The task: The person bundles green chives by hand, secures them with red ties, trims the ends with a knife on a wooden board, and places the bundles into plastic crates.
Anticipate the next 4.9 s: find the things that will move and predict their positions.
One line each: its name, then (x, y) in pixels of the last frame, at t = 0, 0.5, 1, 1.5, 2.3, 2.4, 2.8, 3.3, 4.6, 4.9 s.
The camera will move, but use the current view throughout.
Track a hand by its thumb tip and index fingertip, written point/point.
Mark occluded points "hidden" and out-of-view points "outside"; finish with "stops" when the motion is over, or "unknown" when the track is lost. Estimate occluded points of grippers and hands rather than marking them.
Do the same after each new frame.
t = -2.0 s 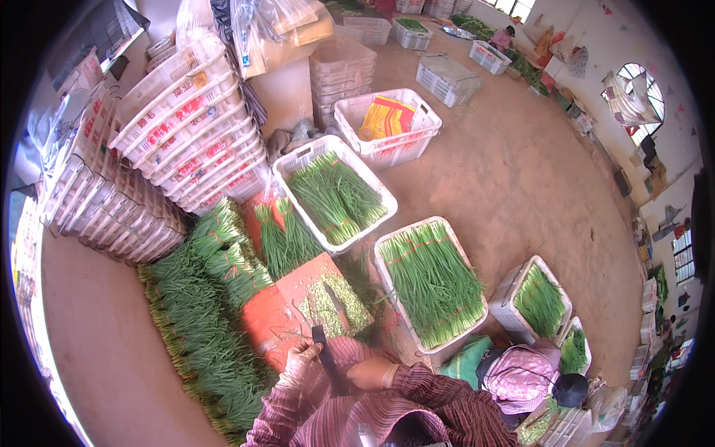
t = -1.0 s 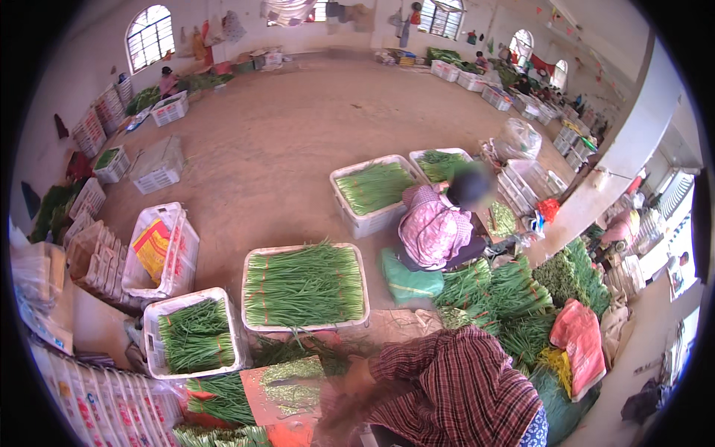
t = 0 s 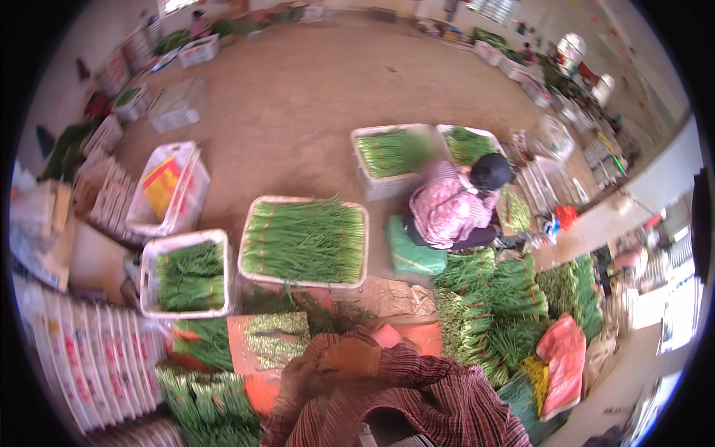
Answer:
left hand: (322, 371)/(320, 367) (317, 365)/(318, 360) (326, 370)/(326, 362) (325, 359)/(326, 351) (334, 378)/(336, 364) (336, 377)/(337, 362) (341, 363)/(349, 352) (340, 346)/(340, 348) (314, 368)/(318, 366) (318, 369)/(322, 367)
right hand: (326, 377)/(328, 369) (327, 384)/(329, 376) (331, 367)/(337, 362) (326, 367)/(325, 361) (338, 368)/(327, 362) (335, 364)/(327, 358) (338, 356)/(336, 352) (334, 356)/(321, 356) (324, 342)/(320, 339) (341, 350)/(336, 345)

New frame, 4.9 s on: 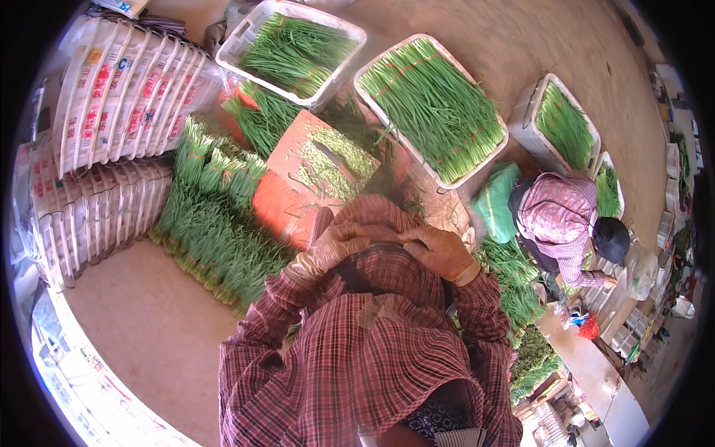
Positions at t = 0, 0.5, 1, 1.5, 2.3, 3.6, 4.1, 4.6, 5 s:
left hand: (366, 242)/(370, 240) (373, 240)/(377, 234) (396, 254)/(409, 245) (389, 248)/(403, 239) (380, 260)/(381, 252) (366, 217)/(366, 207) (386, 230)/(390, 223) (382, 230)/(386, 223) (381, 230)/(384, 223)
right hand: (407, 247)/(405, 236) (408, 267)/(411, 254) (409, 261)/(406, 252) (414, 263)/(413, 253) (387, 270)/(396, 262) (377, 242)/(373, 237) (378, 249)/(379, 235) (380, 254)/(380, 242) (401, 258)/(411, 248)

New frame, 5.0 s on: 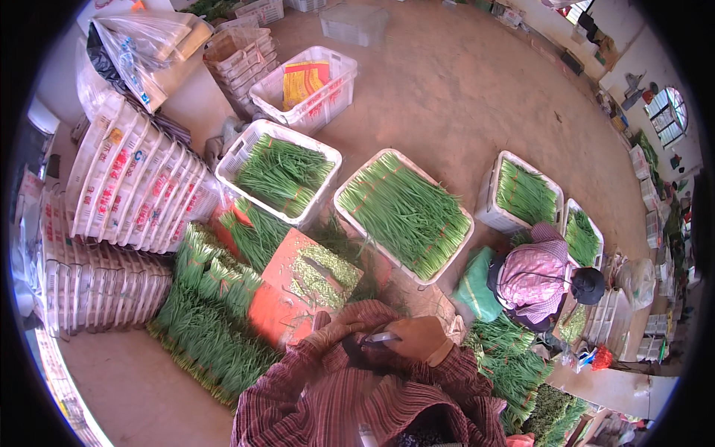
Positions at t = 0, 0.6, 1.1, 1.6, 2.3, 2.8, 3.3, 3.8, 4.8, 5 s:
small clear plastic box with yellow label: (382, 337) (385, 332) (395, 309) (368, 294) (363, 275) (361, 278) (363, 277) (357, 281) (357, 295) (361, 303)
left hand: (368, 326)/(371, 320) (372, 317)/(379, 305) (386, 335)/(397, 317) (361, 311)/(375, 277) (361, 297)/(354, 243) (363, 300)/(359, 251) (349, 302)/(360, 246) (353, 290)/(355, 259) (343, 277)/(369, 270) (353, 286)/(366, 269)
right hand: (385, 341)/(394, 333) (388, 339)/(387, 329) (407, 312)/(400, 298) (379, 302)/(374, 284) (367, 302)/(376, 267) (372, 301)/(373, 273) (367, 301)/(382, 255) (373, 295)/(374, 264) (369, 295)/(356, 274) (368, 294)/(356, 275)

